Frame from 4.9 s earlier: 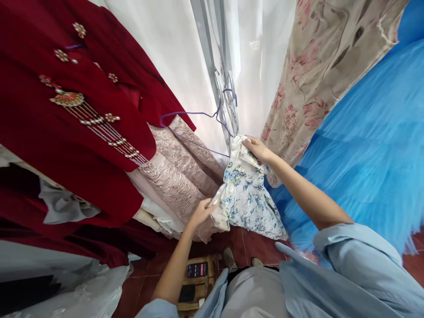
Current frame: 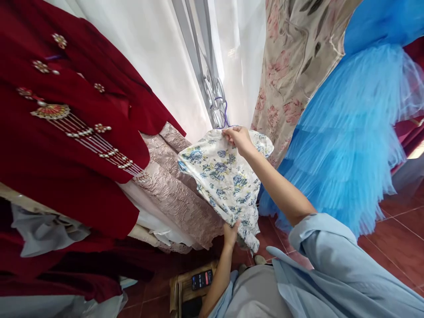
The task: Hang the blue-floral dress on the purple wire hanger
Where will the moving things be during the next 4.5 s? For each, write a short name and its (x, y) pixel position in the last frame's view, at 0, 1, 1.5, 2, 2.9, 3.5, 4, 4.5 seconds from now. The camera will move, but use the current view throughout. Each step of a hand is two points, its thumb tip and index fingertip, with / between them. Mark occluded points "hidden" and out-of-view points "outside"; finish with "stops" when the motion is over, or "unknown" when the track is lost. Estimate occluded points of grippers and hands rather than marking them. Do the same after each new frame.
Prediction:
white dress with blue floral print: (224, 177) (233, 164) (240, 173) (229, 175) (267, 213) (271, 193) (245, 183) (226, 174)
left hand: (235, 218)/(231, 215) (178, 126)/(183, 130) (209, 155)/(202, 142) (189, 160)/(190, 160) (248, 205)/(247, 200) (252, 210)/(248, 204) unknown
right hand: (224, 132)/(224, 137) (240, 187)/(242, 191) (236, 195)/(240, 199) unknown

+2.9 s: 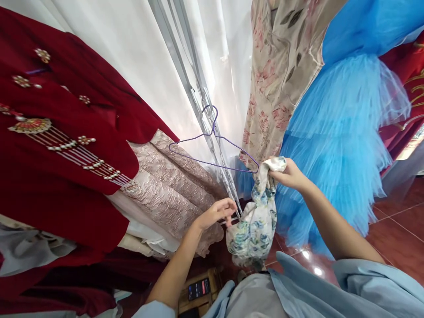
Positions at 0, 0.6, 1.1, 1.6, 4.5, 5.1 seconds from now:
white dress with blue floral print: (255, 221) (262, 199) (236, 189) (217, 179) (230, 185) (228, 185)
right hand: (265, 176)/(265, 174) (263, 168)/(261, 164) (249, 151)/(248, 150) (246, 146)/(244, 147) (244, 215)/(245, 212) (241, 214)/(243, 219)

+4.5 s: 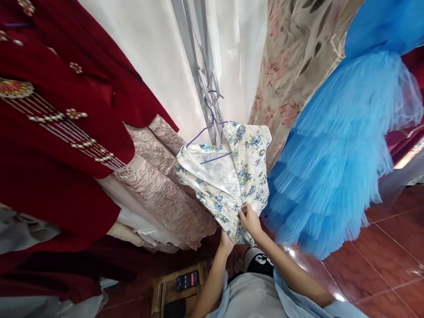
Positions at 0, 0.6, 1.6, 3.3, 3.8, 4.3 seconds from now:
white dress with blue floral print: (229, 181) (226, 181) (222, 177) (219, 176) (246, 213) (253, 185)
left hand: (225, 217)/(236, 211) (224, 216)/(231, 213) (235, 224)/(235, 230) unknown
right hand: (240, 212)/(242, 210) (237, 212)/(239, 217) (218, 170)/(222, 178) (224, 196)/(226, 188) (242, 193)/(249, 195) (255, 127)/(261, 130)

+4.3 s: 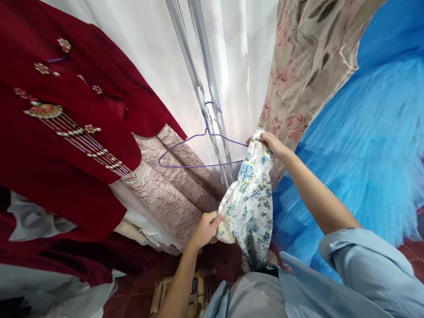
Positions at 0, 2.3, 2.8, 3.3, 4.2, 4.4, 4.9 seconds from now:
white dress with blue floral print: (250, 201) hidden (214, 192) (224, 194) (224, 185) (224, 183) (218, 186)
right hand: (257, 139)/(264, 142) (242, 251)/(233, 260) (230, 219)/(231, 217) (224, 224)/(228, 221) (221, 226)/(225, 233) (220, 214)/(222, 220) (214, 147)/(217, 155)

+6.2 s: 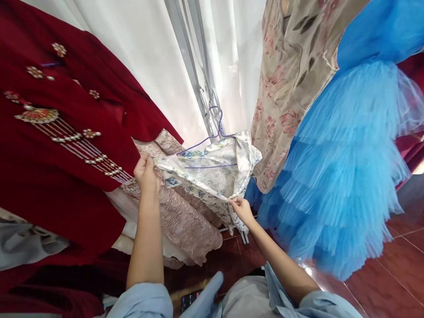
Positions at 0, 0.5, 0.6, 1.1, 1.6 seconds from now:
white dress with blue floral print: (215, 178) (227, 205) (230, 220) (251, 238) (249, 235)
left hand: (150, 154)/(151, 156) (187, 190)/(188, 190) (200, 194)/(202, 194) (243, 236)/(243, 238) (210, 238)/(205, 243)
right hand: (230, 199)/(233, 203) (200, 216)/(197, 199) (208, 219)/(204, 216) (261, 226)/(252, 211) (278, 209)/(274, 198)

